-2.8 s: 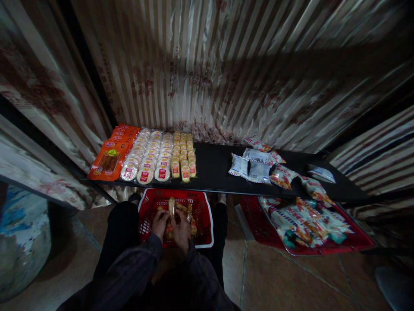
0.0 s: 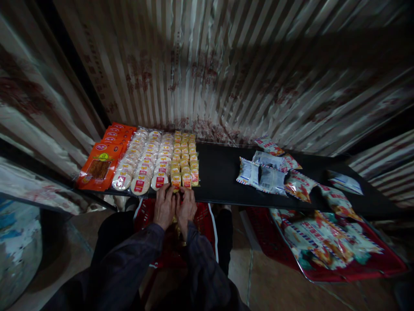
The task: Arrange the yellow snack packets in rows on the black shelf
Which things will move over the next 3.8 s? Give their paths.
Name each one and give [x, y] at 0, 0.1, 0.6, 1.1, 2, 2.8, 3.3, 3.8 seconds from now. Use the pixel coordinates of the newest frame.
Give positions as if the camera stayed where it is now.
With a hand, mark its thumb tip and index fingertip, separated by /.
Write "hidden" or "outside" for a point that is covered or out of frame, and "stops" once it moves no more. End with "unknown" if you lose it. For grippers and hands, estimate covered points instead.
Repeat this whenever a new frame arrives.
yellow snack packet with red label: [176, 184] [176, 183] [176, 183] [176, 184] [176, 184] [176, 176] [176, 175] [176, 181]
left hand: [171, 196]/[175, 186] [173, 195]/[177, 186] [172, 194]/[178, 186] [173, 194]/[178, 186] [176, 193]/[177, 183] [182, 186]/[179, 171] [182, 186]/[180, 172] [179, 194]/[177, 179]
right hand: [180, 194]/[179, 188] [180, 194]/[178, 189] [185, 191]/[185, 183] [186, 189]/[184, 185] [196, 178]/[200, 170] [194, 171]/[198, 164] [194, 171]/[198, 164] [199, 183]/[203, 174]

